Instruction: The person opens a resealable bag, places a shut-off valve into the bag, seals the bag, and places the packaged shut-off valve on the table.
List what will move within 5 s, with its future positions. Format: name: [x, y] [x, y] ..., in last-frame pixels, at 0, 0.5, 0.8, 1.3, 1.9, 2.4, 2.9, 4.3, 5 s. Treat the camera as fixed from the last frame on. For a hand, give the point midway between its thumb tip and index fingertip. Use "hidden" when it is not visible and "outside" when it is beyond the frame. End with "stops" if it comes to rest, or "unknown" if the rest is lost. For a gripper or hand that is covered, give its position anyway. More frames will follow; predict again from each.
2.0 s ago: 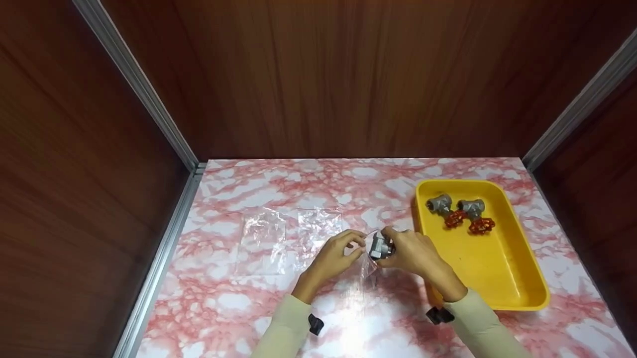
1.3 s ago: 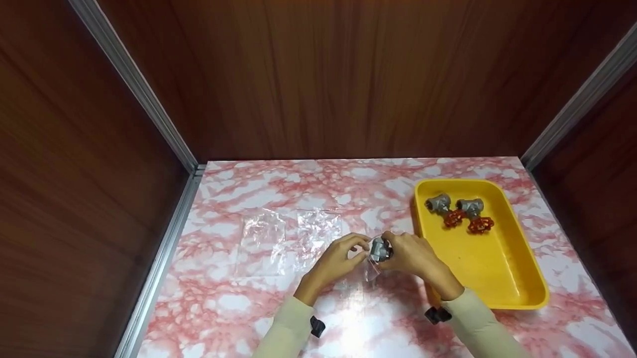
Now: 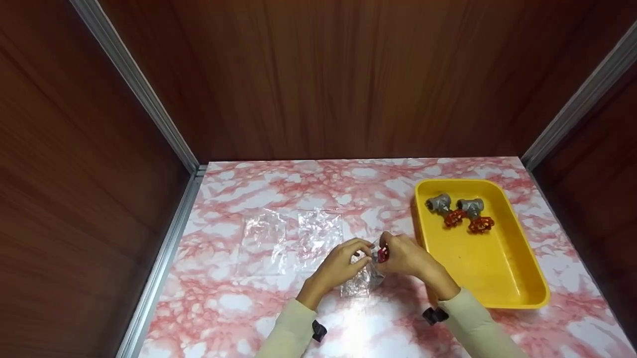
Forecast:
left hand: [376, 255] [375, 255] [374, 254] [375, 253] [375, 235] [382, 230] [380, 236] [360, 236] [359, 232]
right hand: [382, 255] [381, 254] [380, 250] [380, 249] [384, 252] [384, 260] [384, 261] [391, 250] [394, 242]

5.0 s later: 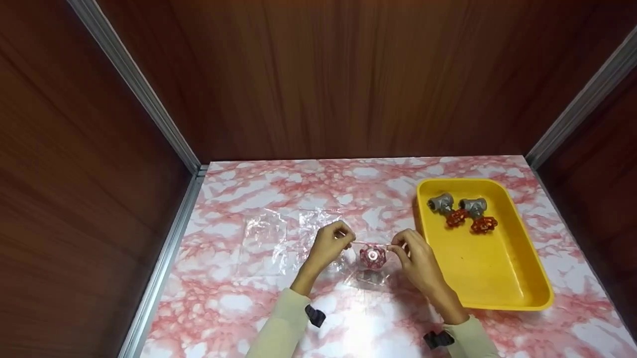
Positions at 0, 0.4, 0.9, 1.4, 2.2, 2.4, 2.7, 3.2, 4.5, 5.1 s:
clear resealable plastic bag: [371, 266] [371, 265] [370, 264] [369, 261] [367, 260] [367, 260] [368, 257] stops
right hand: [395, 243] [398, 240] [400, 237] [398, 239] [399, 236] [401, 235] [400, 232] [388, 223] [363, 225] [364, 226]

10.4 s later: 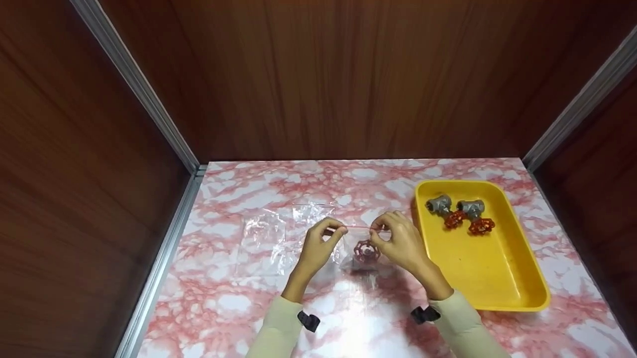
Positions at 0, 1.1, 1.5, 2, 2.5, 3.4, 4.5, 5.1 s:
right hand: [378, 228] [385, 228] [385, 229] [391, 231] [391, 230] [389, 229] [384, 227] [395, 230]

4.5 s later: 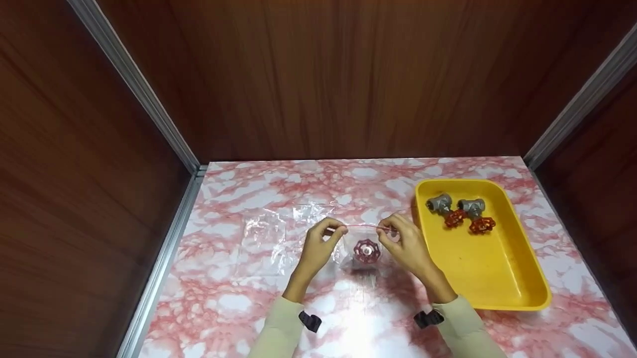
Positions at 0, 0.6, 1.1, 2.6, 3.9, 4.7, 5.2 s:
left hand: [352, 225] [352, 225] [351, 225] [350, 225] [351, 224] [366, 250] [364, 245]
right hand: [384, 227] [394, 229] [399, 229] [403, 226] [375, 247] stops

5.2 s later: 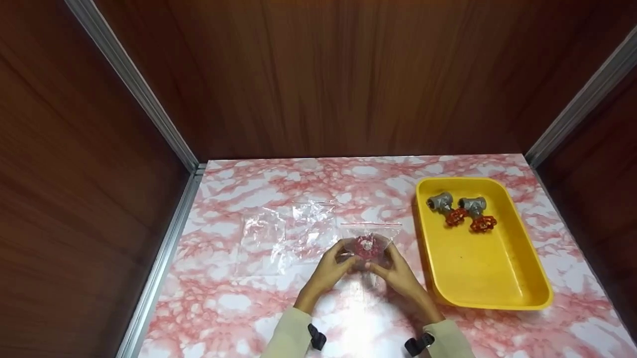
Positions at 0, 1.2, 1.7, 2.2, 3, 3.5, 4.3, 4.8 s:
metal shut-off valve with red handwheel: [366, 252] [372, 251] [375, 250] [378, 246] stops
clear resealable plastic bag: [368, 246] [375, 239] [377, 238] [379, 236] stops
left hand: [364, 245] [369, 233] [373, 231] [375, 227] [378, 223] [378, 225] stops
right hand: [376, 245] [384, 233] [388, 231] [391, 227] [399, 218] [398, 219] [402, 221] [405, 220]

